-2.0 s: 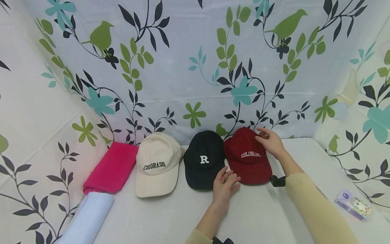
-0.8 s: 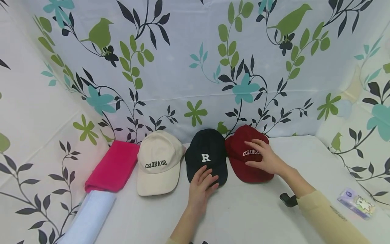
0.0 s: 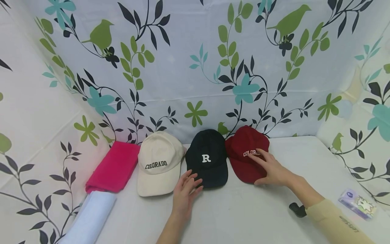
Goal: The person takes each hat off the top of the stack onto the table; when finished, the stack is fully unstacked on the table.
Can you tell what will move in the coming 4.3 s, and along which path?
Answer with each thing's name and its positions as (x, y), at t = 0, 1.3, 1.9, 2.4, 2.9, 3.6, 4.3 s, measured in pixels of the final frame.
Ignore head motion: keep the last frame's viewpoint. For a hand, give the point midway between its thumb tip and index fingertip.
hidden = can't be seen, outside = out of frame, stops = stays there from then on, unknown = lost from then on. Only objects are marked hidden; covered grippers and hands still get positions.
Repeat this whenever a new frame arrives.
left hand: (189, 174) (162, 177) (152, 180) (146, 183) (139, 184) (132, 187) (132, 190)
right hand: (248, 169) (243, 166) (237, 150) (217, 146) (197, 144) (177, 142) (170, 145)

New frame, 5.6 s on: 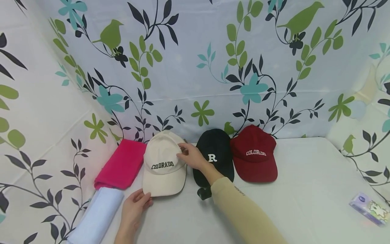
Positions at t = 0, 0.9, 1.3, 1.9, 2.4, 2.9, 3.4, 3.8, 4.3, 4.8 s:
cream Colorado baseball cap: (165, 163) (162, 162) (160, 158) (160, 148) (167, 146) (177, 147) (190, 144) (201, 140) (217, 136) (233, 133)
left hand: (143, 190) (140, 191) (139, 188) (140, 179) (147, 177) (155, 176) (168, 171) (179, 167) (196, 163) (212, 159)
right hand: (174, 149) (174, 147) (172, 141) (174, 132) (182, 129) (193, 131) (207, 129) (218, 124) (235, 120) (252, 117)

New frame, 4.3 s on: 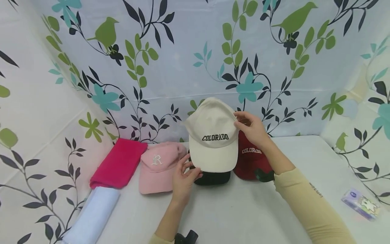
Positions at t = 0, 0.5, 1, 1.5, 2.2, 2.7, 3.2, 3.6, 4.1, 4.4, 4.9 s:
cream Colorado baseball cap: (213, 134) (229, 131) (246, 129) (261, 129) (280, 133) (289, 136) (298, 138) (297, 144) (298, 148) (296, 149) (294, 149)
left hand: (192, 161) (208, 157) (224, 154) (240, 153) (260, 157) (271, 160) (280, 161) (280, 165) (284, 169) (283, 172) (279, 173)
right hand: (231, 118) (248, 115) (265, 114) (280, 114) (297, 118) (308, 119) (318, 122) (316, 130) (315, 135) (313, 136) (313, 131)

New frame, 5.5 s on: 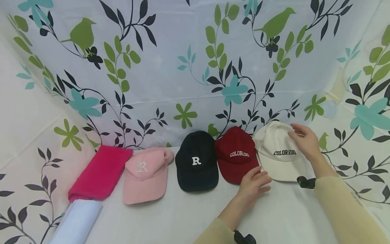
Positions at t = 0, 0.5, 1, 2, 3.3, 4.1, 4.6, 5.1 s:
left hand: (261, 171) (252, 173) (237, 174) (185, 181) (154, 188) (135, 194) (127, 196) (118, 200)
right hand: (287, 127) (280, 134) (276, 144) (273, 159) (271, 160) (262, 150) (252, 147) (236, 142)

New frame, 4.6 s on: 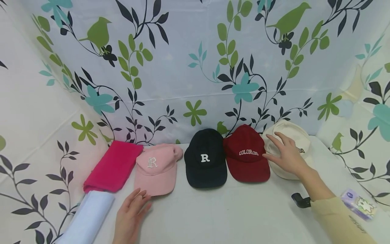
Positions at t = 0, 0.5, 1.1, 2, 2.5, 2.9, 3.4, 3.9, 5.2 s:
left hand: (139, 190) (130, 193) (123, 197) (127, 194) (130, 191) (132, 192) (136, 191) (140, 187) (140, 187)
right hand: (261, 145) (245, 140) (215, 138) (174, 144) (168, 147) (167, 150) (169, 149) (172, 147) (173, 150)

